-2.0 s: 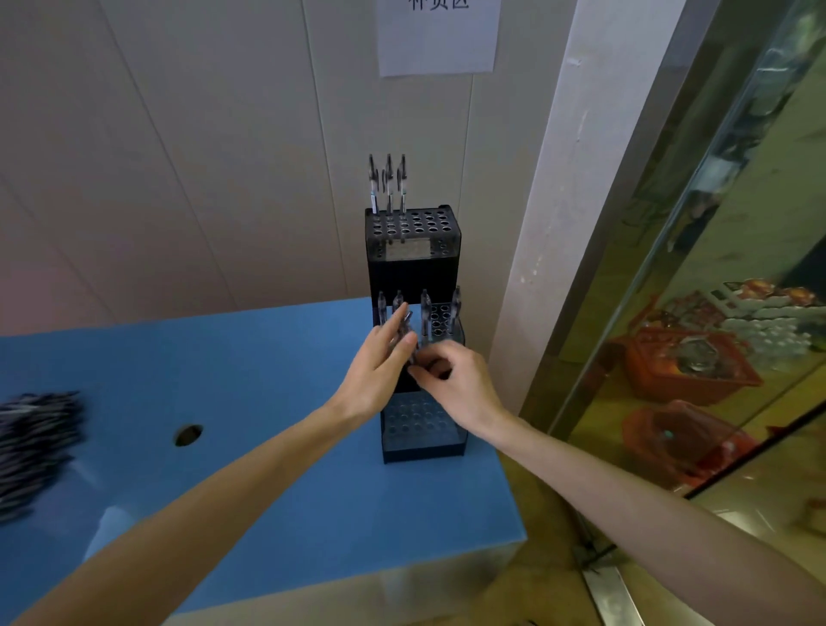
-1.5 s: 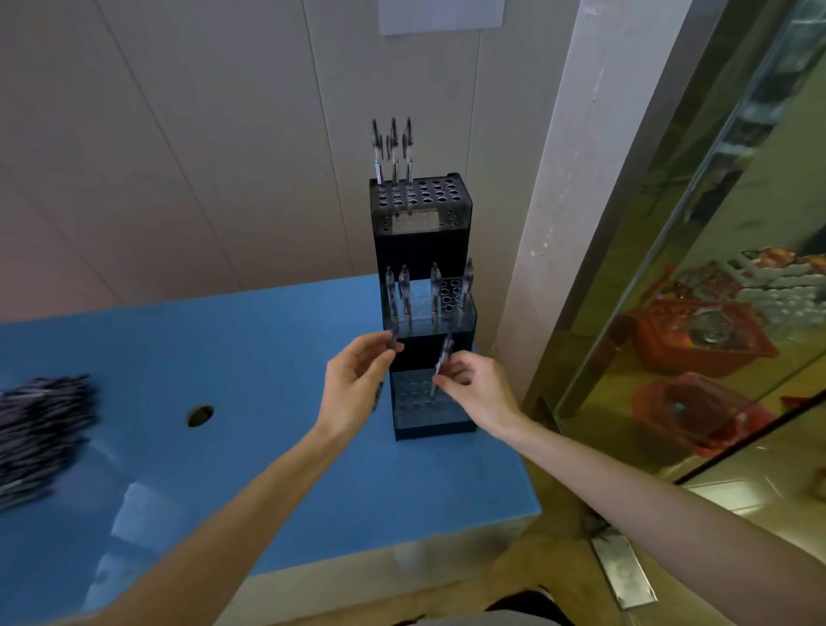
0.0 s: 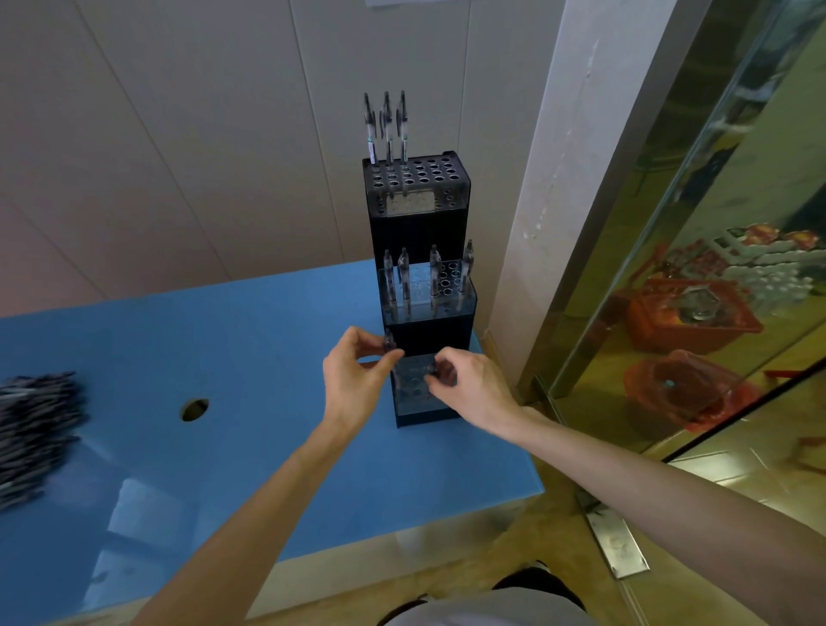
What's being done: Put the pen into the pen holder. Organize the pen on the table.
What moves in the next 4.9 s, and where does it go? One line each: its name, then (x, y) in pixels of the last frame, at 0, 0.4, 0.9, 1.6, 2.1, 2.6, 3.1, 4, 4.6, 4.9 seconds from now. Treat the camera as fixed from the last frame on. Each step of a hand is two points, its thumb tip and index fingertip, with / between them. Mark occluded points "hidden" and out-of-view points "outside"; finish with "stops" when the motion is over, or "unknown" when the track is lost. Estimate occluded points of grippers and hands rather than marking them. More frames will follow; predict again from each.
black and clear gel pen: (388, 351) (395, 375) (399, 377) hidden hidden hidden hidden hidden hidden hidden
left hand: (397, 353)/(380, 351) (409, 382)/(393, 375) (410, 377)/(400, 378) (344, 410)/(305, 371) (16, 546)/outside outside outside outside outside outside
right hand: (427, 378)/(434, 372) (420, 380)/(429, 384) (429, 384)/(438, 388) (415, 382)/(413, 330) (170, 467)/(153, 397) outside outside outside/(16, 391) outside/(9, 390) (1, 371)/(21, 374)

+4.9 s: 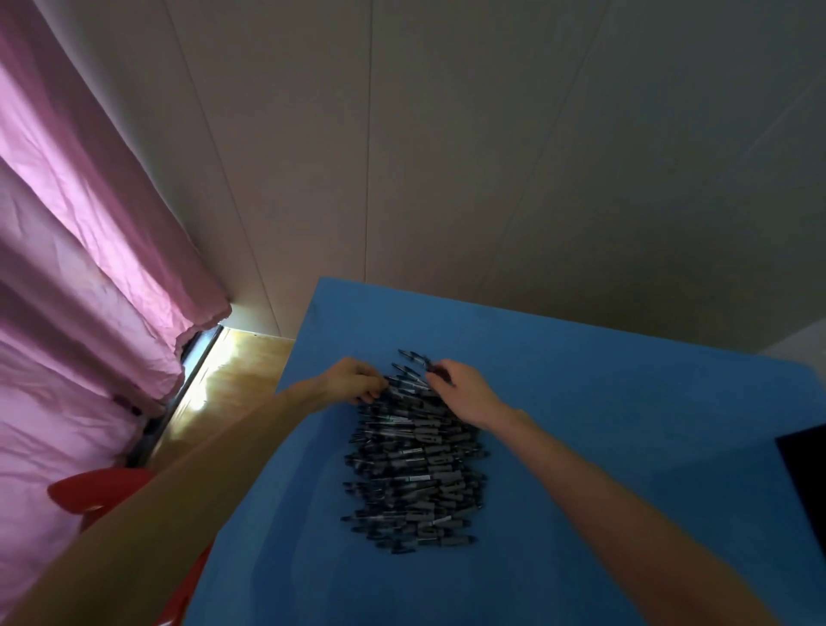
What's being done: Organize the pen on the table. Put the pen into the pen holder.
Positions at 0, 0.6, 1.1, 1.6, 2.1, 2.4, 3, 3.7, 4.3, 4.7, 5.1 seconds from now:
bunch of black gel pens: hidden (385, 382) (403, 381) (417, 372) (432, 366) (434, 368) (455, 362) (482, 344) (560, 392) (796, 540) outside
bunch of black gel pens: (419, 372) (420, 364) (443, 353) (448, 358) (460, 352) (460, 351) (490, 354) (542, 359) (680, 466) outside outside
left hand: (380, 384)/(382, 390) (363, 381)/(366, 386) (382, 366)/(384, 370) (403, 366)/(406, 365) (417, 350)/(414, 334) (428, 346)/(400, 338) (465, 348)/(439, 350) (488, 327)/(492, 351) (580, 368)/(580, 398) (815, 517)/outside outside
right hand: (426, 374)/(428, 377) (409, 380)/(430, 361) (432, 365)/(451, 352) (446, 355)/(457, 360) (449, 348)/(463, 353) (449, 337)/(464, 336) (482, 352)/(496, 354) (536, 344)/(532, 352) (669, 443)/(679, 457) outside outside

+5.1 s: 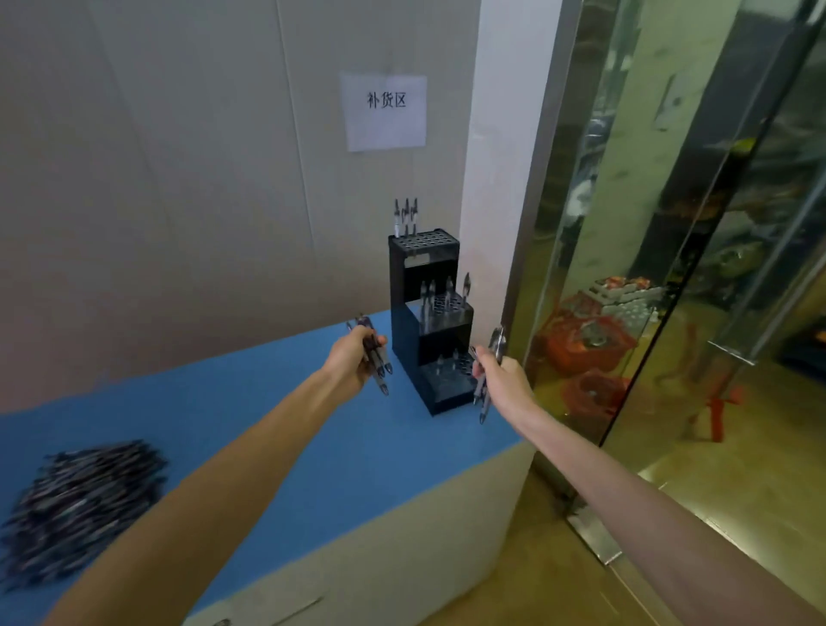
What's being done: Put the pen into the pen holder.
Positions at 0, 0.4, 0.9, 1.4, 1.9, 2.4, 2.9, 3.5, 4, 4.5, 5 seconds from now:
bunch of black gel pens: (370, 351) (437, 328) (432, 304) (442, 316) (448, 329) (442, 337) (443, 336) (433, 339) (432, 346) stops
bunch of black gel pens: (489, 373) (551, 345) (527, 323) (493, 328) (473, 337) (478, 355) (501, 345) (492, 341) (479, 324) (476, 325) (470, 330)
left hand: (369, 336)/(377, 337) (433, 315)/(440, 321) (435, 300)/(431, 304) (445, 313)/(442, 316) (453, 327)/(451, 328) (447, 337)/(448, 338) (446, 333)/(445, 334) (437, 330)/(438, 333) (439, 342)/(439, 343) (450, 347)/(446, 351) (449, 348)/(445, 350)
right hand: (481, 344)/(473, 378) (539, 324)/(538, 342) (506, 319)/(525, 330) (474, 329)/(495, 340) (463, 349)/(483, 351) (464, 368)/(488, 363) (488, 338)/(495, 355) (481, 328)/(489, 339) (471, 313)/(472, 327) (470, 313)/(466, 321) (464, 325)/(463, 324)

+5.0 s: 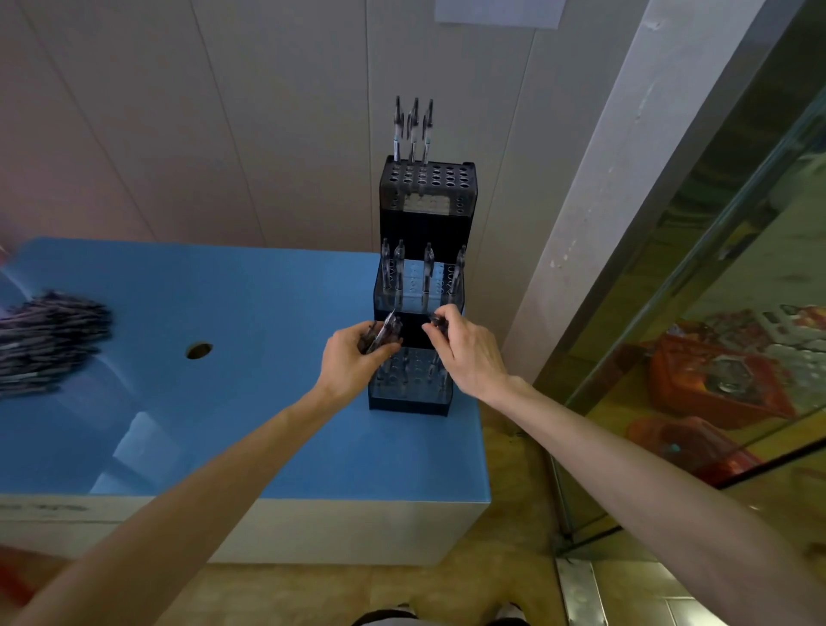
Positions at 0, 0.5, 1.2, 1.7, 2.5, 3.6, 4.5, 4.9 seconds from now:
bunch of black gel pens: (381, 336) (382, 337) (376, 334) (377, 354) (343, 309) (376, 260) (420, 220) (418, 241)
bunch of black gel pens: (440, 330) (434, 341) (434, 345) (454, 314) (423, 342) (452, 272) (443, 252) (443, 254)
left hand: (397, 344)/(391, 344) (397, 348)/(385, 351) (396, 344)/(389, 345) (390, 366)/(379, 367) (358, 304)/(363, 300) (384, 235)/(383, 244) (430, 204)/(422, 200) (428, 230)/(423, 222)
right hand: (429, 321)/(439, 317) (426, 344)/(436, 334) (425, 341)/(435, 346) (453, 302)/(455, 295) (417, 346)/(420, 340) (464, 239)/(461, 241) (434, 231)/(436, 237) (440, 232)/(440, 232)

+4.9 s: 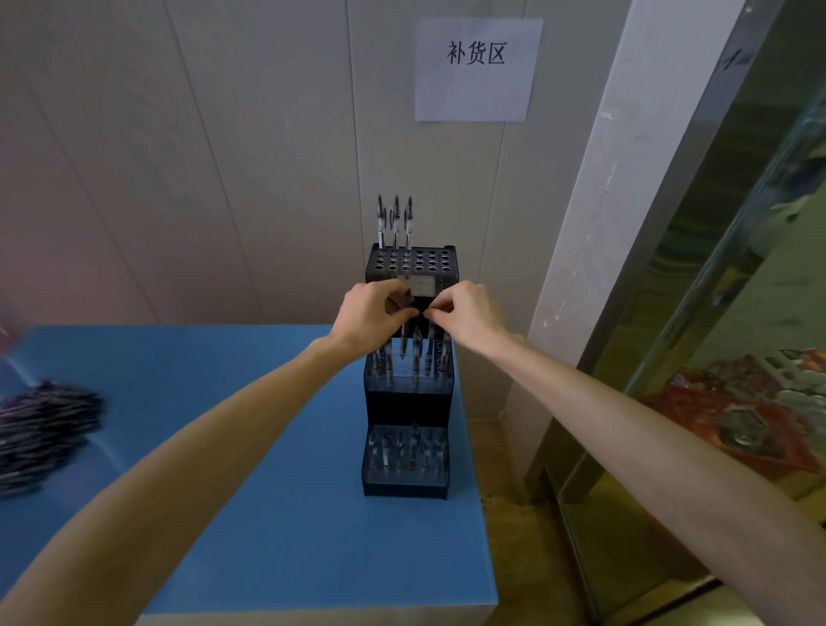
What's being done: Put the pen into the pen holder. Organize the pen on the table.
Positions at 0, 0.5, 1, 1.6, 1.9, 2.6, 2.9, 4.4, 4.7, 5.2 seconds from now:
bunch of black gel pens: (404, 323) (404, 342) (400, 350) hidden hidden hidden hidden hidden hidden hidden
left hand: (414, 312)/(409, 305) (409, 328)/(404, 326) (411, 326)/(391, 311) (167, 495)/(162, 443) (9, 521)/(21, 477) outside outside (38, 387)/(50, 382) (46, 387)/(50, 383) (48, 387)/(60, 376)
right hand: (426, 313)/(426, 312) (428, 308)/(430, 313) (417, 309)/(438, 299) (256, 443)/(298, 377) (72, 466)/(102, 391) (21, 400)/(53, 366) (46, 388)/(73, 369) (68, 376)/(76, 378) (63, 379)/(79, 374) (75, 374)/(82, 373)

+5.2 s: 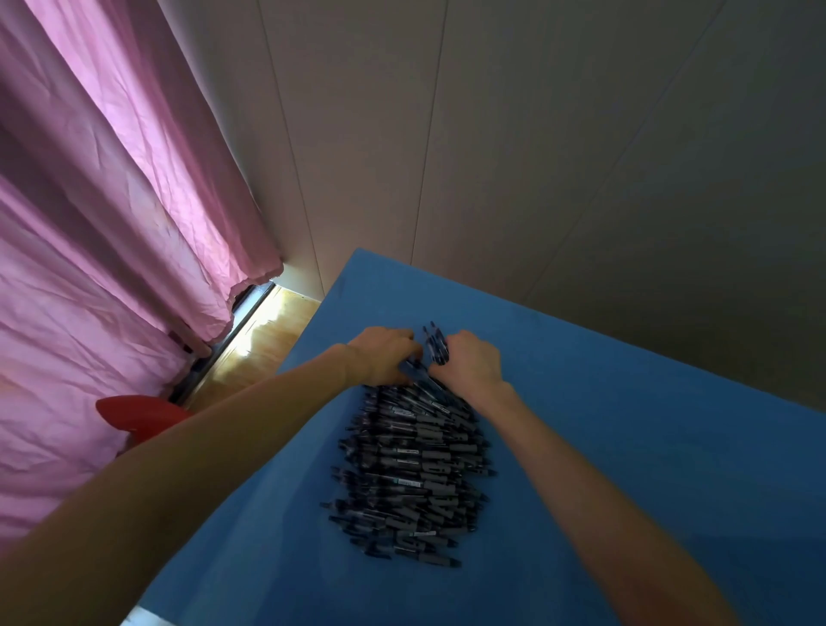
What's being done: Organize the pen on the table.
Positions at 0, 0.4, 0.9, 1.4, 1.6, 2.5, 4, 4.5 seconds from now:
bunch of black gel pens: (432, 387) (438, 391) (442, 391) (456, 394) (458, 394) (462, 387) (493, 382) (487, 345)
bunch of black gel pens: (439, 348) (452, 346) (471, 358) (473, 359) (481, 366) (490, 367) (521, 404) (520, 402)
left hand: (414, 376)/(415, 355) (412, 372)/(426, 362) (423, 387)/(431, 366) (423, 376)/(443, 366) (424, 372)/(447, 360) (438, 370)/(453, 355) (502, 368)/(481, 376) (498, 331)/(505, 352)
right hand: (437, 362)/(452, 369) (442, 363)/(460, 358) (461, 362)/(461, 341) (472, 370)/(478, 356) (479, 377)/(492, 373) (482, 359)/(494, 354) (517, 391)/(533, 408) (518, 385)/(537, 407)

